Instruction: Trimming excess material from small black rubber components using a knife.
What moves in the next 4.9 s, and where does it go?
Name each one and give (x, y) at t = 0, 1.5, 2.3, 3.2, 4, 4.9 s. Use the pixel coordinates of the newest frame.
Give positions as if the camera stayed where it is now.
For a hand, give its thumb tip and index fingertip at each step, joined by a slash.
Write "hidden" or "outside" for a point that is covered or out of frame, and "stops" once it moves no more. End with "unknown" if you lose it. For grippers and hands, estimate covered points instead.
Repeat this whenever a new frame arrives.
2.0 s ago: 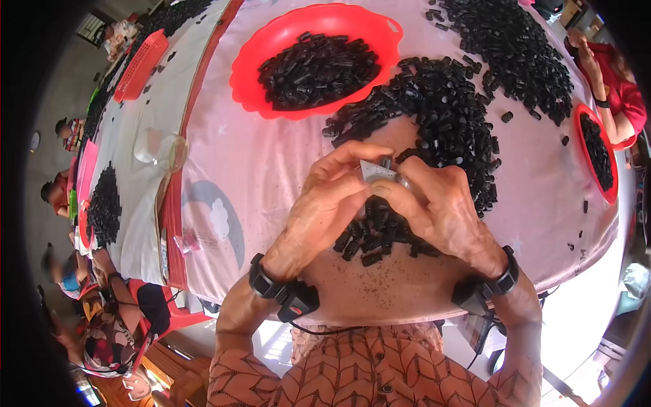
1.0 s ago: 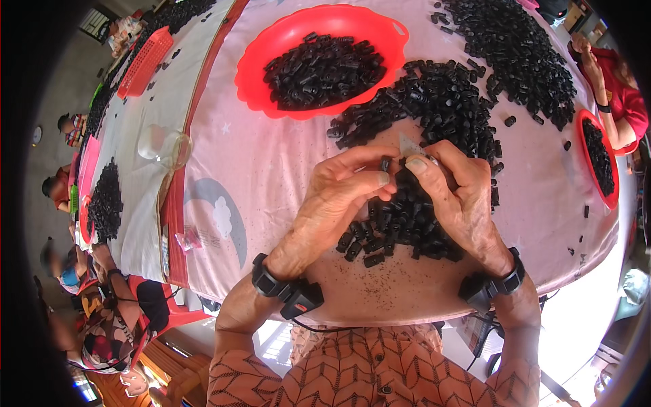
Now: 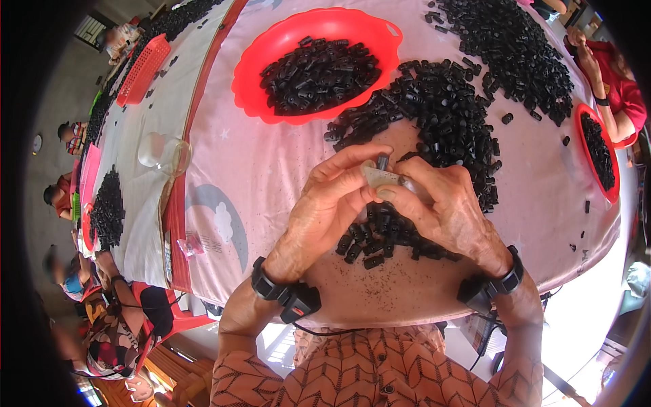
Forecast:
small trimming knife: (382, 178) (419, 147) (415, 154) (407, 154) (382, 178) (378, 181)
small black rubber component: (382, 163) (370, 160) hidden hidden hidden hidden
small black rubber component: hidden (350, 204) (347, 199) (364, 167) (378, 159) (381, 165)
left hand: (367, 167)/(385, 146) (359, 161)/(369, 139) (350, 204)/(344, 194) (360, 166)/(365, 151) (362, 169)/(379, 141) (365, 179)/(381, 149)
right hand: (386, 195)/(401, 183) (415, 157)/(425, 164) (410, 165)/(424, 163) (405, 168)/(420, 167) (386, 192)/(400, 180) (382, 197)/(402, 192)

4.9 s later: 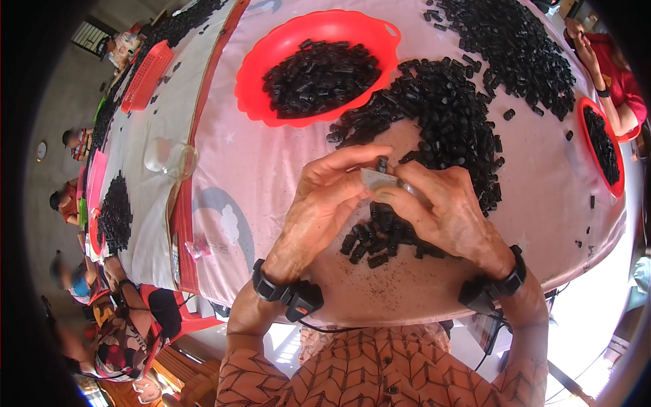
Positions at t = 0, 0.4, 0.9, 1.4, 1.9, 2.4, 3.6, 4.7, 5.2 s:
small trimming knife: (380, 180) (380, 180) (405, 163) (416, 145) (413, 144) (409, 147) (411, 146) (409, 154) (392, 169)
left hand: (367, 179)/(382, 149) (370, 182)/(383, 149) (369, 174)/(385, 148) (382, 185)/(384, 146) (367, 170)/(376, 143) (379, 177)/(385, 148) (358, 238)/(356, 226) (359, 166)/(367, 139) (360, 162)/(373, 133)
right hand: (384, 196)/(404, 191) (382, 197)/(403, 190) (401, 175)/(411, 176) (412, 155)/(423, 162) (411, 157)/(424, 163) (409, 159)/(423, 164) (406, 159)/(425, 163) (408, 164)/(426, 171) (397, 181)/(407, 174)

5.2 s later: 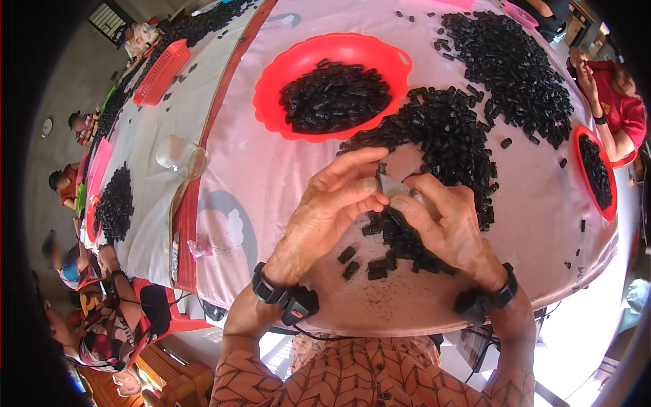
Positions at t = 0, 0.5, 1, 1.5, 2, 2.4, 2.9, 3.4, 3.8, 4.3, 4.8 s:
small trimming knife: (396, 188) (386, 205) (409, 178) (390, 199) (388, 194) (386, 196) (389, 196) (387, 201) (387, 200) (399, 192) (411, 168)
small black rubber component: (381, 173) (370, 184) (372, 170) (381, 177) (387, 180) (386, 183) (392, 185) (388, 187) (390, 188) (347, 162) hidden
left hand: (368, 180)/(381, 155) (364, 178)/(374, 165) (370, 183)/(378, 156) (370, 182)/(383, 160) (370, 186)/(388, 169) (371, 187)/(385, 171) (377, 190)/(394, 174) (374, 192)/(391, 173) (376, 194)/(391, 177) (343, 162)/(345, 144) (343, 237)/(344, 227)
right hand: (400, 200)/(410, 194) (387, 221)/(407, 213) (406, 192)/(418, 189) (392, 211)/(407, 203) (392, 209)/(402, 200) (391, 211)/(401, 202) (390, 214)/(400, 194) (387, 216)/(404, 204) (387, 216)/(402, 204) (397, 207)/(409, 198) (408, 181)/(422, 179)

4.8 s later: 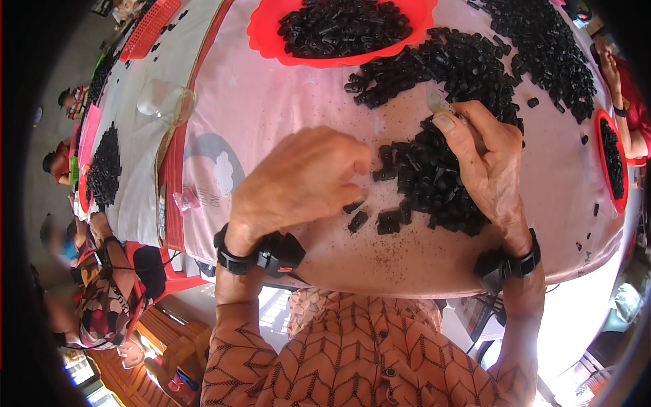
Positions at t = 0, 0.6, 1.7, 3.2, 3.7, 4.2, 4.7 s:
small trimming knife: (439, 106) (437, 111) (411, 138) (413, 131) (412, 131) (408, 135) (410, 137)
small black rubber component: (353, 205) (390, 152) (389, 102) (419, 120) (403, 110) (402, 115) (400, 120)
left hand: (350, 184)/(353, 171) (371, 163)/(389, 151) (370, 98)/(386, 92) (393, 128)/(413, 115) (383, 119)/(397, 106) (387, 128)/(401, 102) (385, 117)/(401, 110)
right hand: (437, 120)/(450, 121) (439, 124)/(450, 123) (412, 155)/(435, 152) (413, 150)/(432, 146) (414, 148)/(434, 146) (412, 152)/(433, 152) (412, 154)/(433, 152)

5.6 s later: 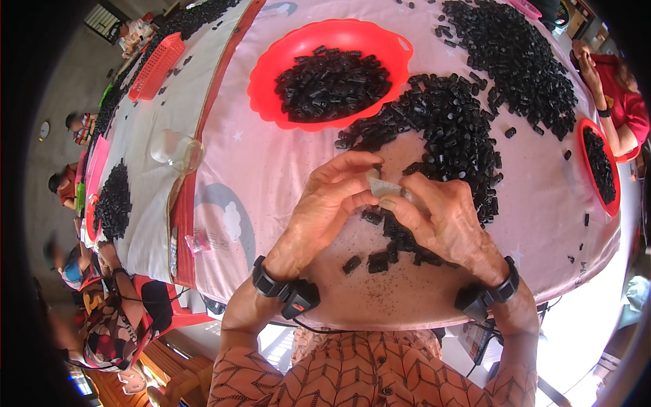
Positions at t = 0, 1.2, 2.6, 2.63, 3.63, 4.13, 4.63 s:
small black rubber component: (376, 171) (386, 174) (385, 175) (385, 174) (362, 171) (377, 172) (372, 168)
left hand: (366, 175)/(376, 159) (370, 177)/(386, 159) (368, 180)/(382, 165) (368, 180)/(382, 165) (354, 164)/(368, 156) (364, 170)/(380, 158) (362, 164)/(379, 150)

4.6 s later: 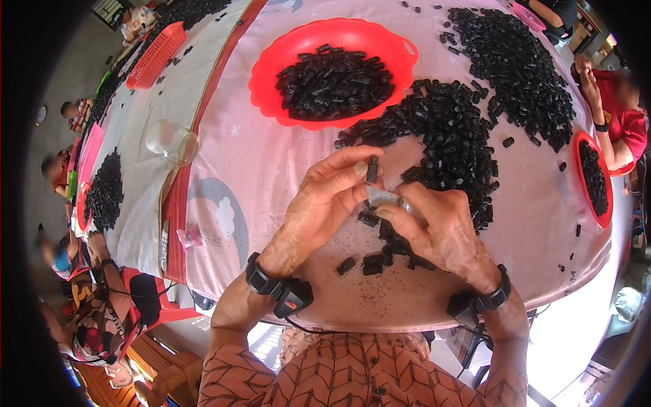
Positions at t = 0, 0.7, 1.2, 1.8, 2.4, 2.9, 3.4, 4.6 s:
small trimming knife: (384, 197) (386, 195) (389, 192) (385, 194) (385, 195) (384, 196) (384, 197) (414, 170)
small black rubber component: (372, 170) (365, 171) (375, 170) (385, 177) (389, 182) (388, 182) (389, 183) (394, 186)
left hand: (363, 165)/(380, 152) (356, 164)/(372, 155) (366, 173)/(381, 159) (370, 179)/(386, 161) (373, 184)/(391, 168) (372, 187)/(390, 169) (372, 187)/(390, 169) (383, 190)/(392, 174)
right hand: (385, 212)/(407, 208) (387, 210)/(409, 206) (389, 206)/(411, 203) (386, 209)/(407, 204) (386, 210)/(407, 205) (385, 212)/(405, 203) (384, 214)/(401, 200) (412, 182)/(424, 182)

